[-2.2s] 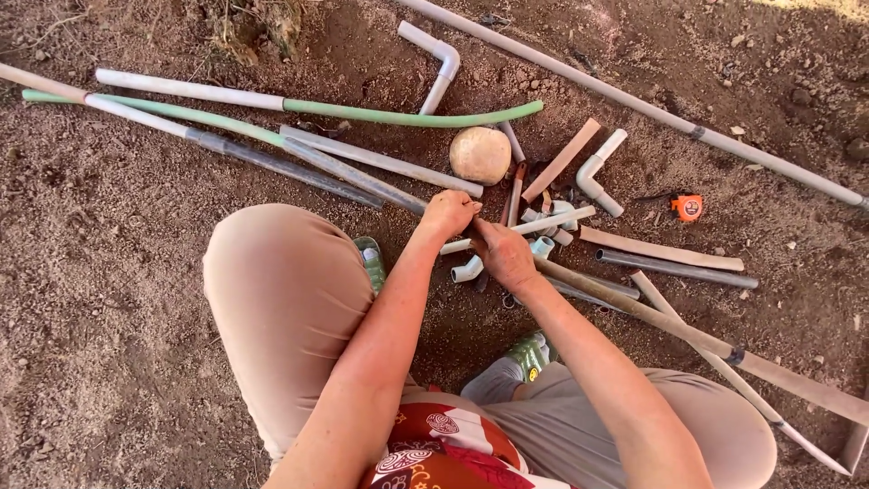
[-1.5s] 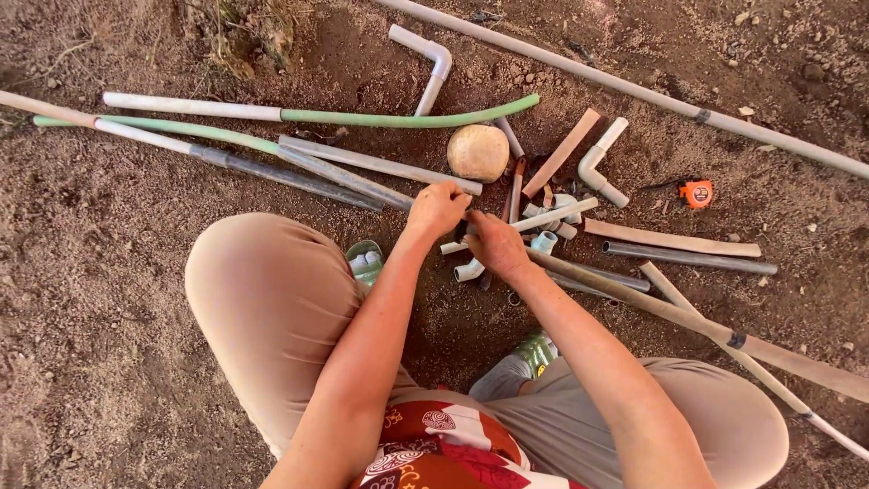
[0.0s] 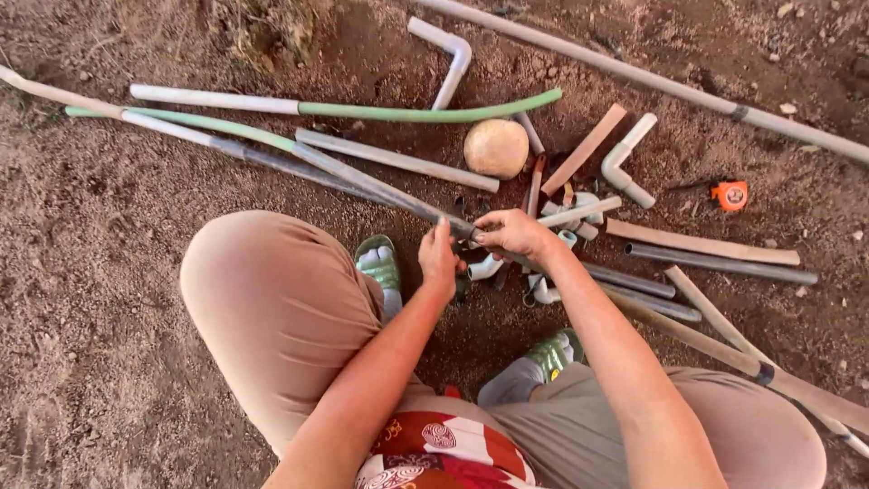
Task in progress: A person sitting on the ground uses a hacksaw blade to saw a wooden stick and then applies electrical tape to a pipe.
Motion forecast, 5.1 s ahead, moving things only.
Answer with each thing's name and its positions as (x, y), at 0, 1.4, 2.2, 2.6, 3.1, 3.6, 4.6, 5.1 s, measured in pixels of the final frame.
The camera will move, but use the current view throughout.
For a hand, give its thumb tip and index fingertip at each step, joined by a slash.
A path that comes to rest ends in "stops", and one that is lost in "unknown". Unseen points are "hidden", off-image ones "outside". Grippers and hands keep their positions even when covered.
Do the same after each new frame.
long grey pipe with green hose end: (459, 227) (471, 229) (475, 233) (478, 227) (503, 225) (483, 237) (470, 241) (472, 247)
black rubber tape strip: (463, 244) (462, 269) (523, 298) (478, 295) (475, 245) (476, 260) (470, 260) (469, 261)
left hand: (444, 218)/(442, 229) (456, 243)/(454, 239) (528, 299)/(517, 290) (483, 255)/(480, 263) (478, 250)/(477, 249) (471, 261)/(472, 250) (464, 266)/(472, 249) (473, 257)/(473, 247)
right hand: (480, 237)/(477, 224) (481, 234)/(488, 235) (489, 237)/(490, 238) (493, 233)/(494, 234) (519, 229)/(520, 230) (500, 241)/(499, 245) (485, 247)/(485, 247) (483, 254)/(486, 250)

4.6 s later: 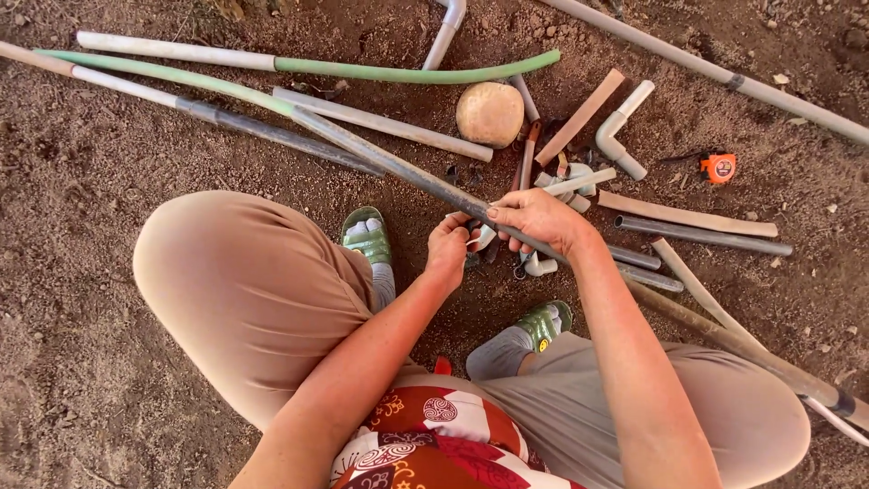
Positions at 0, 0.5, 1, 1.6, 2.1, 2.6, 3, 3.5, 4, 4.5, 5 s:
long grey pipe with green hose end: (475, 208) (477, 215) (479, 215) (486, 208) (483, 205) (444, 192) (487, 206) (474, 216) (461, 204) (468, 211) (477, 199)
black rubber tape strip: (471, 228) (470, 229) (484, 234) (486, 222) (494, 223) (524, 186) (511, 186) (518, 147) (476, 218) (454, 231) (482, 224)
left hand: (465, 235)/(474, 217) (475, 225)/(475, 215) (482, 230)/(490, 228) (489, 225)/(489, 229) (490, 221)/(493, 217) (533, 191)/(541, 180) (528, 168)/(533, 154) (521, 152)/(533, 140) (461, 254)/(461, 238) (445, 242)/(449, 220) (478, 213)/(484, 208)
right hand: (492, 214)/(491, 214) (489, 222)/(491, 218) (493, 226)/(503, 214) (497, 222)/(501, 203) (501, 227)/(501, 208) (499, 224)/(504, 216) (509, 224)/(511, 207) (487, 234)/(494, 212) (482, 224)/(490, 207) (486, 225)/(489, 209) (489, 219)/(495, 194)

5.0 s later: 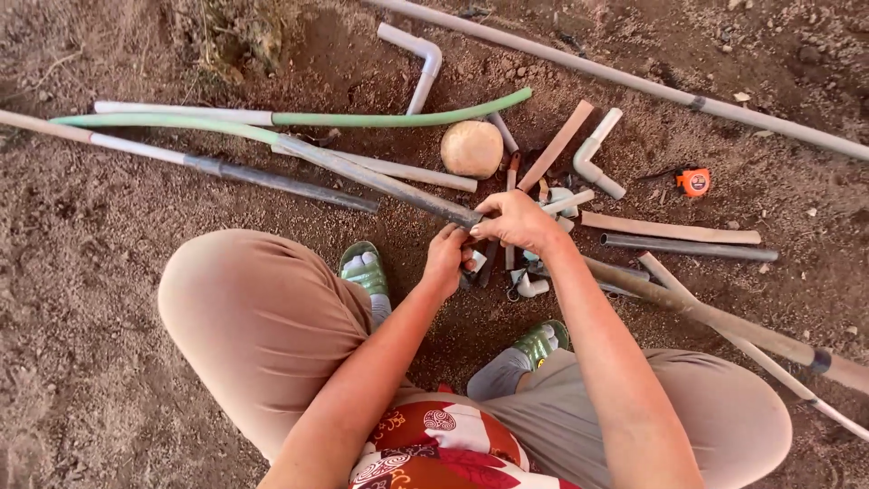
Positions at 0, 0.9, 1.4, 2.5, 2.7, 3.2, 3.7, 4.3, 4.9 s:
left hand: (465, 230)/(470, 226) (487, 231)/(489, 225) (480, 234)/(481, 229) (478, 234)/(468, 230) (489, 238)/(478, 236) (458, 232)/(459, 231) (463, 235)/(472, 243) (469, 235)/(465, 230) (482, 238)/(483, 244)
right hand: (473, 233)/(478, 211) (492, 232)/(492, 217) (491, 232)/(492, 216) (494, 219)/(490, 203) (492, 218)/(488, 205) (485, 220)/(484, 211) (480, 243)/(485, 224) (482, 235)/(489, 217) (487, 231)/(484, 210)

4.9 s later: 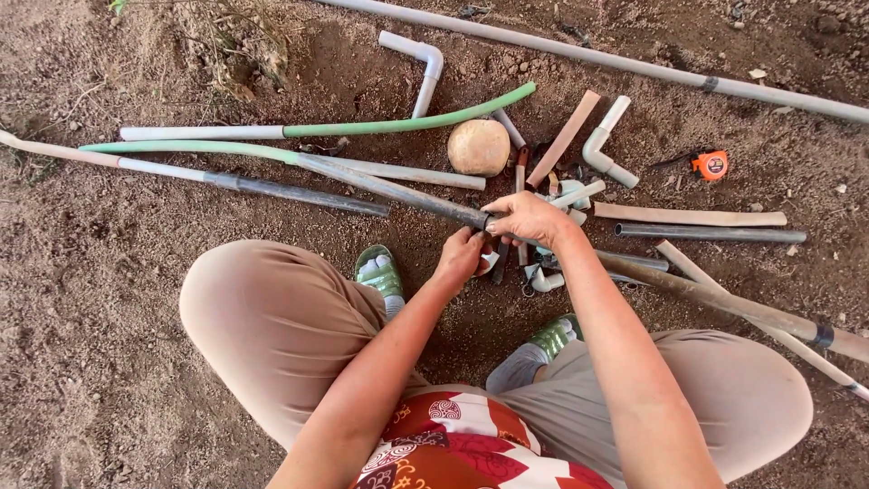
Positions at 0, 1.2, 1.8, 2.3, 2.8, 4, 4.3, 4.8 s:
long grey pipe with green hose end: (471, 217) (467, 215) (459, 222) (445, 234) (445, 220) stops
black rubber tape strip: (483, 231) (489, 191) (470, 226) (461, 238) (468, 227) (460, 217) (466, 210) (465, 218)
left hand: (485, 236)/(486, 241) (504, 172)/(502, 161) (462, 253)/(448, 228) (461, 240)/(456, 247) (464, 248)/(461, 250) (466, 179)/(466, 179) (466, 179)/(467, 177) (470, 200)/(463, 194)
right hand: (489, 228)/(486, 207) (486, 218)/(491, 218) (481, 215)/(481, 224) (465, 228)/(468, 236) (462, 243)/(468, 226) (466, 240)/(474, 226) (468, 246)/(474, 232) (463, 246)/(467, 223)

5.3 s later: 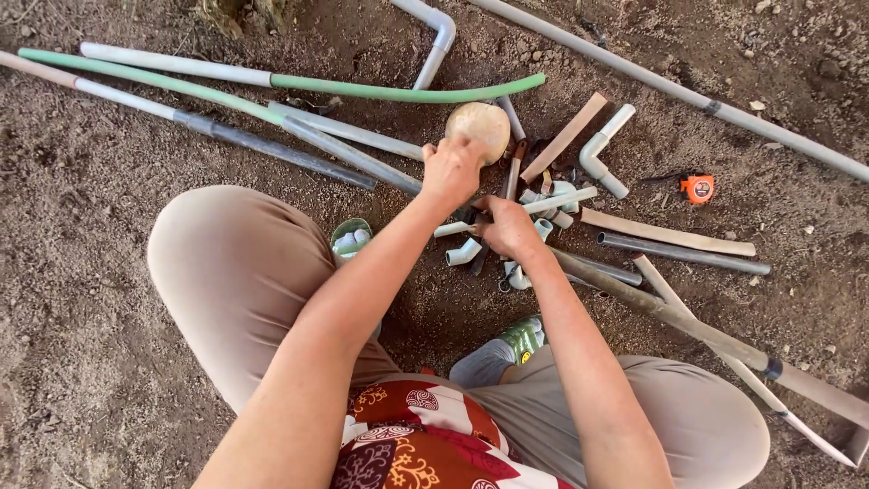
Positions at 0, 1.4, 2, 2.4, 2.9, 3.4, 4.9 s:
long grey pipe with green hose end: (456, 211) (485, 198) (470, 213) (471, 211) (531, 183) (554, 203) (541, 236)
black rubber tape strip: (470, 209) (488, 232) (480, 231) (482, 231) (534, 208) (554, 225) (540, 218)
left hand: (481, 161)/(480, 156) (484, 248)/(484, 248) (492, 242)/(467, 232) (480, 231)/(476, 227) (522, 223)/(525, 226) (546, 239)/(552, 251) (568, 187)/(561, 205)
right hand: (472, 231)/(475, 208) (508, 217)/(511, 194) (490, 224)/(493, 212) (494, 222)/(494, 208) (555, 205)/(552, 186) (572, 227)/(569, 201) (548, 250)/(549, 238)

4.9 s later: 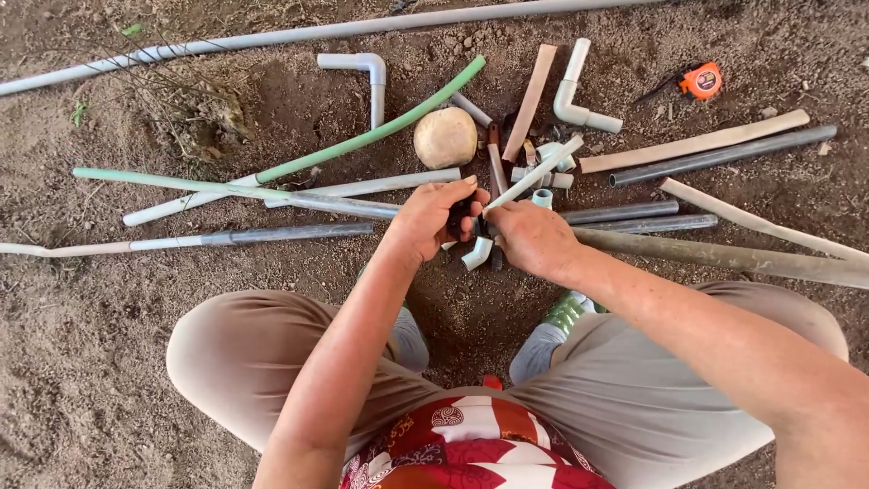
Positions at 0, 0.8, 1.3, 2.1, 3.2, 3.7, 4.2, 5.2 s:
long grey pipe with green hose end: (489, 227) (456, 226) (465, 226) (474, 215) (472, 215) (466, 220) (473, 219) (459, 217)
black rubber tape strip: (462, 217) (485, 182) (485, 234) (490, 236) (489, 233) (481, 227) (479, 212) (476, 225)
left hand: (473, 178)/(480, 196) (481, 156)/(479, 173) (485, 251)/(462, 227) (496, 257)/(493, 257) (482, 247)/(494, 256) (483, 227)/(487, 251) (478, 186)/(477, 204) (466, 225)/(476, 238)
right hand: (502, 238)/(498, 226) (493, 231)/(475, 212) (491, 242)/(478, 216) (499, 238)/(488, 207) (496, 239)/(488, 207) (495, 242)/(484, 216) (495, 236)/(497, 225) (501, 231)/(495, 221)

